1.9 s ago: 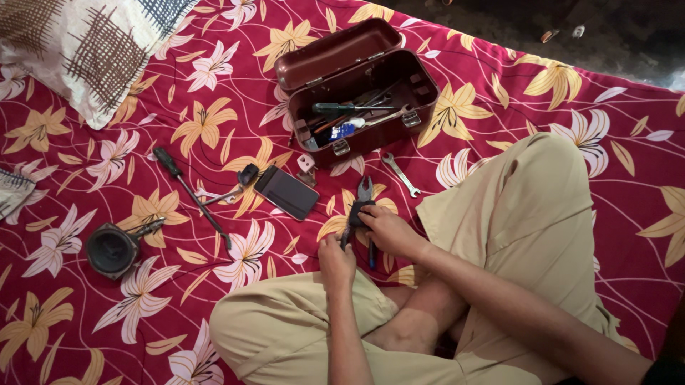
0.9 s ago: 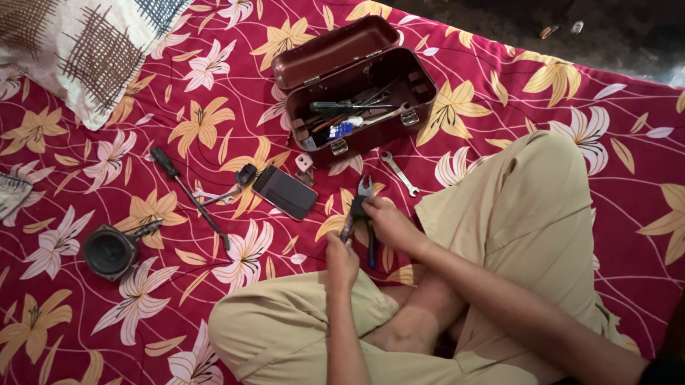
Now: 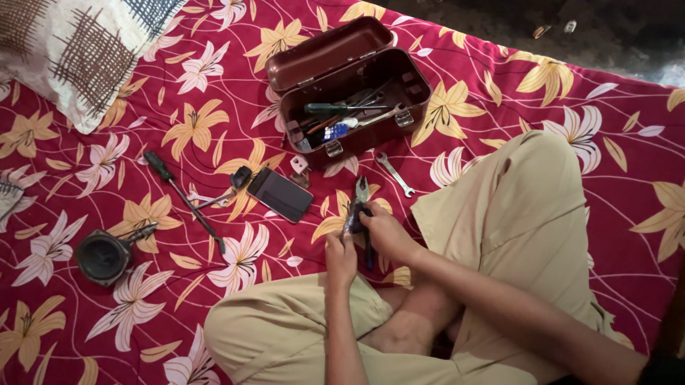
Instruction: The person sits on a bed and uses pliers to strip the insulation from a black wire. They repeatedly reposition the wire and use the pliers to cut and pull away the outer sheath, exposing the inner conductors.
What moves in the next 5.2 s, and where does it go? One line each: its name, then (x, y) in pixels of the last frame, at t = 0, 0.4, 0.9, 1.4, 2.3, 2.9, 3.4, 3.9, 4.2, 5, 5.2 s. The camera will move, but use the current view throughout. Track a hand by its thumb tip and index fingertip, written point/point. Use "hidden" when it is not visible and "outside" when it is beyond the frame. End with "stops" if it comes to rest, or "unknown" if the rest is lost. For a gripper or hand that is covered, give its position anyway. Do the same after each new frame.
pliers with dark blue handles: (360, 205) (359, 205) (360, 212) (361, 211) (366, 214) (370, 211) (372, 204) (370, 209) (369, 209) (372, 202) (373, 201)
dark cloth rag: (363, 217) (362, 221) (358, 202) (362, 200) (370, 198) (369, 197) (372, 210) (369, 200) (372, 198) (367, 210) (364, 212)
left hand: (346, 232)/(341, 232) (348, 233)/(347, 231) (357, 234)/(346, 224) (361, 233)/(355, 233) (363, 236)/(364, 236) (372, 247)/(356, 236) (372, 247)/(359, 242) (370, 248)/(358, 242) (370, 249)/(358, 242) (358, 236)/(368, 240) (359, 237)/(366, 230)
right hand: (366, 222)/(359, 211) (373, 230)/(360, 219) (367, 224)/(354, 204) (370, 221)/(351, 206) (376, 224)/(358, 205) (382, 209)/(368, 197) (377, 230)/(369, 227) (382, 213)/(368, 206) (383, 217)/(371, 209) (369, 232)/(360, 220) (368, 237)/(359, 228)

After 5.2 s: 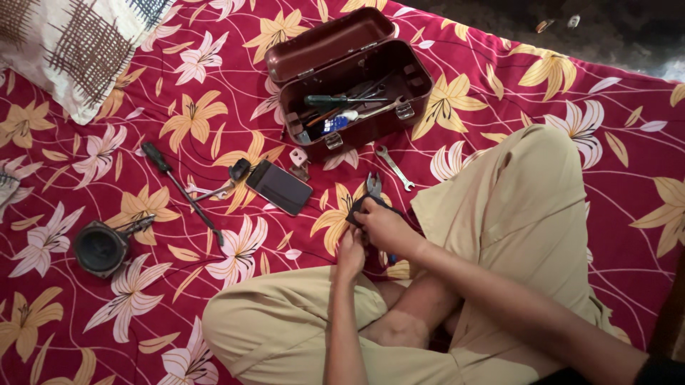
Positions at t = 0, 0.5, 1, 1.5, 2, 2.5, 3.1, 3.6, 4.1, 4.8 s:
pliers with dark blue handles: (371, 195) (361, 200) (371, 203) (376, 206) (378, 207) (371, 198) (354, 203) stops
dark cloth rag: (363, 206) (360, 187) (367, 199) (370, 192) (376, 198) (379, 199) (372, 214) (365, 206) (358, 224) (356, 228)
left hand: (357, 231)/(364, 224) (364, 226)/(364, 224) (392, 239)/(377, 229) (393, 248)/(386, 224) (377, 236)/(368, 230) (382, 237)/(374, 235) (354, 225)/(365, 226) (357, 225)/(358, 230) (370, 232)/(355, 224) (371, 237)/(361, 228)
right hand: (367, 231)/(358, 222) (363, 201)/(357, 184) (369, 215)/(369, 205) (368, 200)/(367, 189) (376, 211)/(374, 202) (373, 210)/(371, 198) (371, 208)/(376, 209) (371, 207)/(374, 201) (363, 226)/(345, 217) (362, 231)/(349, 225)

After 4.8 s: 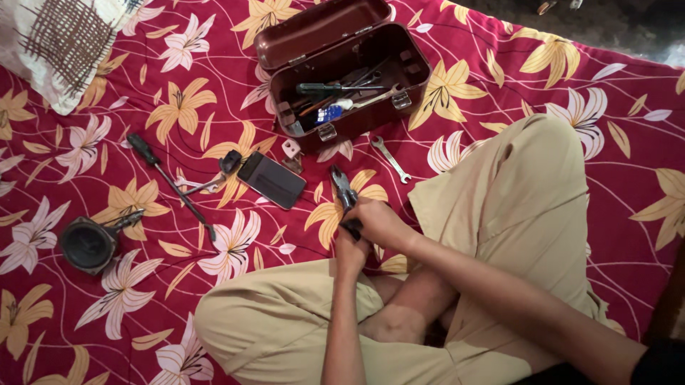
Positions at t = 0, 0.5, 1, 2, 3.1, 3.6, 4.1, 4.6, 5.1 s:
dark cloth rag: (352, 222) (352, 210) (361, 210) (369, 195) (378, 217) (349, 212) (349, 215) (357, 223) (351, 215)
left hand: (367, 231)/(358, 222) (368, 226)/(351, 218) (367, 224)/(353, 214) (382, 233)/(355, 207) (339, 220)/(348, 224) (344, 218)/(347, 208) (344, 221)/(350, 222) (344, 220)/(339, 208) (341, 219)/(345, 218)
right hand: (358, 226)/(345, 219) (353, 212)/(342, 202) (355, 221)/(349, 209) (356, 202)/(360, 209) (365, 200)/(370, 204) (358, 231)/(344, 208) (363, 220)/(348, 206) (356, 223)/(354, 217) (353, 224)/(353, 217)

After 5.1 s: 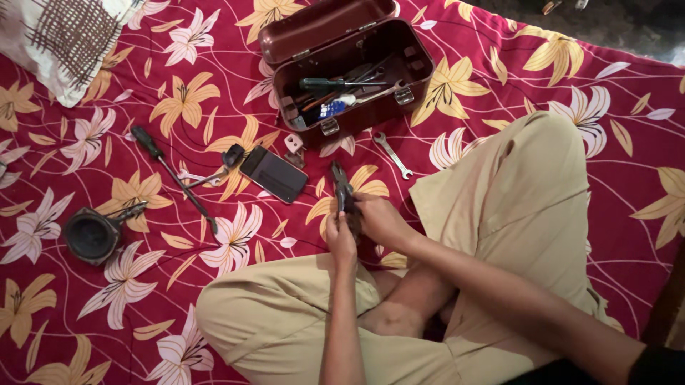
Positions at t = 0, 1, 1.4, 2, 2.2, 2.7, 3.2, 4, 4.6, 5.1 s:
pliers with dark blue handles: (342, 189) (341, 187) (349, 187) (343, 189) (344, 188) (345, 190) (341, 192) (338, 190) (341, 191) (359, 188)
dark cloth rag: (351, 209) (341, 200) (371, 184) (359, 219) (359, 217) (359, 211) (361, 218) (360, 225) (361, 211) (365, 206)
left hand: (341, 214)/(345, 212) (340, 215)/(347, 203) (348, 210)/(347, 210) (343, 215)/(358, 211) (347, 212)/(363, 214) (345, 212)/(354, 217) (335, 215)/(349, 221) (334, 214)/(342, 220) (345, 215)/(343, 212) (372, 215)/(355, 214)
right hand: (353, 218)/(353, 211) (352, 209)/(338, 187) (365, 193)/(363, 191) (362, 192)/(344, 195) (358, 199)/(343, 195) (359, 201)/(355, 206) (360, 214)/(370, 218) (357, 214)/(365, 216) (357, 198)/(352, 212) (358, 201)/(360, 219)

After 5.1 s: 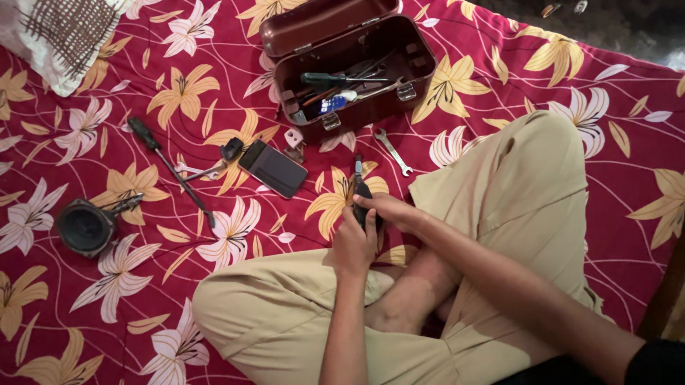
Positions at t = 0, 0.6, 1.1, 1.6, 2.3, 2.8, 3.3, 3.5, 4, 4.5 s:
pliers with dark blue handles: (359, 182) (341, 175) (332, 185) (314, 190) (331, 179) (352, 176) (344, 176) (331, 177) (306, 179) (345, 171)
dark cloth rag: (364, 201) (359, 201) (357, 207) (353, 216) (361, 212) (366, 205) (363, 207) (362, 216) (365, 224) (354, 196)
left hand: (372, 209)/(355, 207) (332, 202)/(345, 207) (330, 203)/(345, 206) (316, 208)/(328, 210) (333, 204)/(337, 208) (346, 201)/(352, 211) (333, 205)/(348, 213) (324, 205)/(342, 213) (321, 202)/(321, 204) (356, 202)/(343, 196)
right hand: (357, 196)/(358, 214) (357, 189)/(354, 202) (354, 186)/(349, 211) (345, 204)/(342, 227) (349, 195)/(350, 213) (352, 186)/(357, 201) (347, 195)/(350, 208) (343, 203)/(342, 211) (348, 205)/(352, 212) (357, 175)/(347, 190)

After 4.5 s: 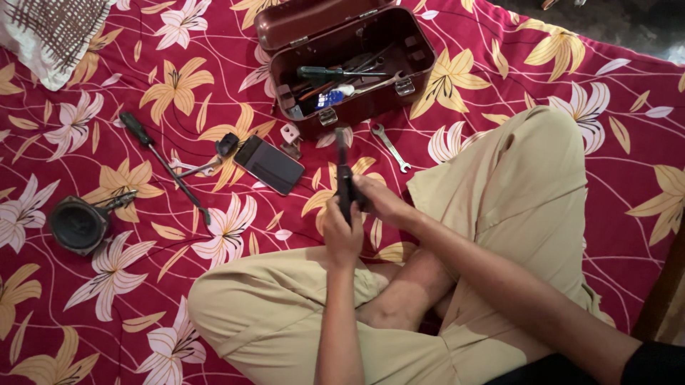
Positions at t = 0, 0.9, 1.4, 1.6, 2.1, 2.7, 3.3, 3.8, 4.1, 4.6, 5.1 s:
pliers with dark blue handles: (344, 171) (342, 170) (314, 176) (311, 176) (319, 174) (349, 167) (348, 170) (315, 171) (295, 181) (299, 174) (342, 169)
dark cloth rag: (352, 196) (361, 194) (345, 217) (345, 221) (346, 217) (363, 201) (360, 203) (353, 217) (351, 229) (355, 215) (361, 202)
left hand: (355, 202)/(341, 197) (336, 196)/(341, 205) (316, 202)/(330, 205) (316, 200)/(330, 204) (320, 200)/(330, 202) (340, 195)/(347, 208) (337, 196)/(345, 208) (317, 198)/(328, 205) (301, 205)/(317, 214) (305, 203)/(314, 206) (336, 194)/(337, 202)
right hand: (356, 175)/(345, 190) (366, 169)/(355, 181) (347, 192)/(333, 208) (348, 196)/(333, 211) (352, 190)/(336, 204) (366, 171)/(351, 188) (364, 173)/(347, 188) (350, 186)/(338, 205) (343, 201)/(335, 215) (352, 184)/(346, 195) (362, 171)/(350, 180)

